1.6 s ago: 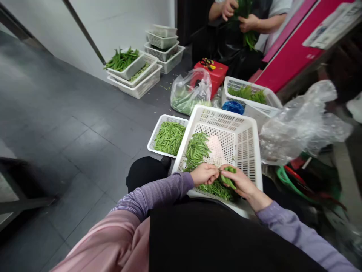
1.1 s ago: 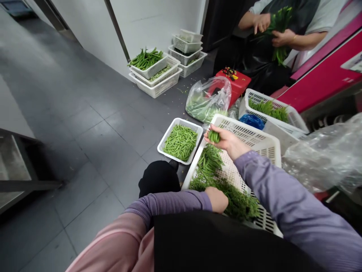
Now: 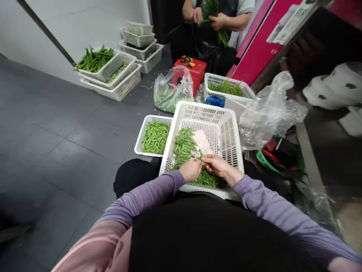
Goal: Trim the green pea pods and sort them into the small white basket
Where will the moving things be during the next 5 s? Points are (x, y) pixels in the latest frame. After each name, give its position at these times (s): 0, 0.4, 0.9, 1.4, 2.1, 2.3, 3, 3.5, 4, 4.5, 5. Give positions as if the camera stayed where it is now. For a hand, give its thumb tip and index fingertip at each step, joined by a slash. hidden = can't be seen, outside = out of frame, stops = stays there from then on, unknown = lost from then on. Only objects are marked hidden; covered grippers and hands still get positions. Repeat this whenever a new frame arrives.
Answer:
handful of green pea pods: (202, 159) (213, 175) (208, 185) (199, 158) (204, 152) (206, 156) (208, 164) (207, 159) (205, 163) (195, 146) (202, 154)
left hand: (201, 165)/(200, 166) (196, 163)/(193, 165) (204, 183)/(199, 184) (199, 160)/(202, 168) (191, 158)/(190, 157) (196, 157)/(198, 159) (200, 166)/(200, 171) (205, 167)/(206, 173) (199, 158)/(198, 167) (198, 183)/(199, 182) (201, 161)/(202, 164)
right hand: (201, 160)/(204, 162) (211, 177)/(214, 177) (212, 190)/(212, 190) (202, 153)/(201, 160) (202, 152)/(200, 151) (209, 158)/(207, 158) (205, 164)/(204, 163) (208, 161)/(206, 161) (201, 166)/(204, 169) (194, 148)/(193, 146) (203, 152)/(206, 153)

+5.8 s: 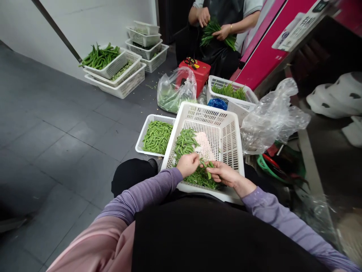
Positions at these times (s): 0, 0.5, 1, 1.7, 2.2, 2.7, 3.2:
handful of green pea pods: (208, 168) (210, 165) (209, 168) (210, 169) (209, 161) (210, 158) (210, 156)
left hand: (197, 158)/(198, 162) (208, 174)/(204, 178) (203, 178)/(201, 180) (204, 171)/(207, 163) (203, 160)/(204, 168) (200, 178)/(201, 180) (199, 153)/(201, 157)
right hand: (207, 170)/(204, 168) (208, 164)/(209, 163) (206, 167)/(205, 165) (211, 175)/(207, 176) (205, 161)/(205, 165) (188, 145)/(189, 144) (209, 160)/(211, 161)

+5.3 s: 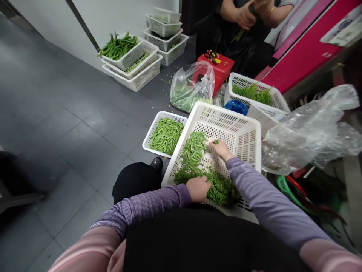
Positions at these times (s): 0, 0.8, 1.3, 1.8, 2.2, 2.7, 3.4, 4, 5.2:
handful of green pea pods: hidden (226, 176) (222, 185) (230, 195) (220, 194) (221, 186) (223, 176) (226, 189) (231, 161)
left hand: (205, 195)/(208, 190) (216, 182)/(215, 182) (212, 198)/(209, 197) (203, 177)/(207, 169) (214, 191)/(210, 192) (205, 195)/(210, 190) (217, 179)/(216, 183) (208, 177)/(209, 180) (204, 192)/(212, 188)

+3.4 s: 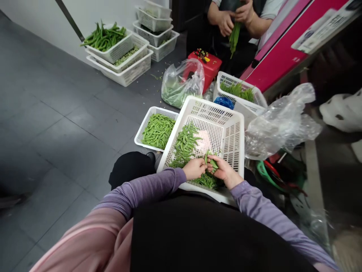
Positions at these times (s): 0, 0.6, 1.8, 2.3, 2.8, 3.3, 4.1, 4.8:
handful of green pea pods: (212, 162) (214, 171) (219, 150) (214, 156) (214, 167) (217, 177) (210, 179) (199, 140)
left hand: (206, 165)/(206, 169) (199, 163)/(200, 165) (195, 178)/(203, 175) (196, 177)/(195, 179) (205, 170)/(203, 171) (195, 160)/(195, 163) (207, 182)/(199, 186) (197, 170)/(198, 172)
right hand: (207, 156)/(210, 160) (210, 171)/(205, 170) (213, 153)/(215, 153) (213, 159)/(214, 158) (206, 162)/(210, 164) (210, 174)/(210, 174) (207, 190)/(205, 184) (198, 142)/(198, 140)

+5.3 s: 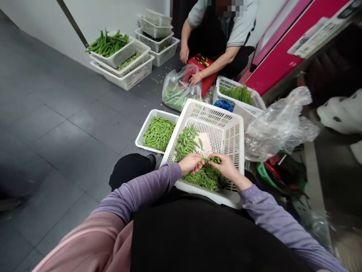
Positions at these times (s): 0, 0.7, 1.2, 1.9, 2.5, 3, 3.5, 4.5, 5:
handful of green pea pods: (214, 160) (217, 165) (215, 164) (202, 141) (213, 160) (220, 166) (213, 161) (211, 152) (211, 163)
left hand: (203, 161)/(204, 164) (209, 170)/(210, 174) (206, 164)/(201, 172) (198, 176)/(196, 179) (202, 162)/(203, 166) (208, 167)/(210, 171) (203, 165)/(200, 170) (198, 154)/(200, 158) (202, 164)/(202, 169)
right hand: (209, 162)/(209, 159) (212, 160)/(212, 160) (205, 170)/(205, 168) (200, 144)/(201, 143) (206, 165)/(207, 162) (216, 159)/(215, 160) (204, 168)/(204, 166) (205, 155)/(205, 152) (204, 168)/(204, 163)

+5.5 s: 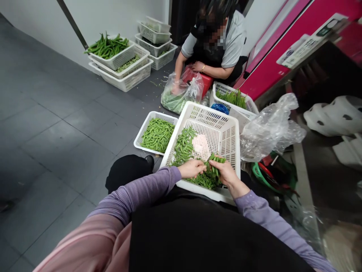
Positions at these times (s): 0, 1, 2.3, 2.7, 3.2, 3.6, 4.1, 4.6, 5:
handful of green pea pods: (215, 165) hidden (215, 165) (210, 168) (204, 159) (194, 133) hidden hidden hidden
single green pea pod: hidden hidden hidden hidden hidden hidden hidden (194, 147) (201, 153)
left hand: (205, 166)/(206, 170) (195, 178)/(197, 176) (205, 168)/(206, 165) (201, 171)/(197, 176) (195, 154)/(194, 160) (192, 174)/(190, 176) (193, 176)/(192, 177) (192, 180)/(192, 179) (195, 166)/(192, 168)
right hand: (210, 161)/(210, 160) (191, 140)/(195, 139) (210, 159)/(211, 159) (207, 168)/(202, 164) (195, 158)/(195, 156) (190, 126)/(189, 126) (168, 104)/(170, 105) (194, 152)/(193, 150) (202, 157)/(205, 159)

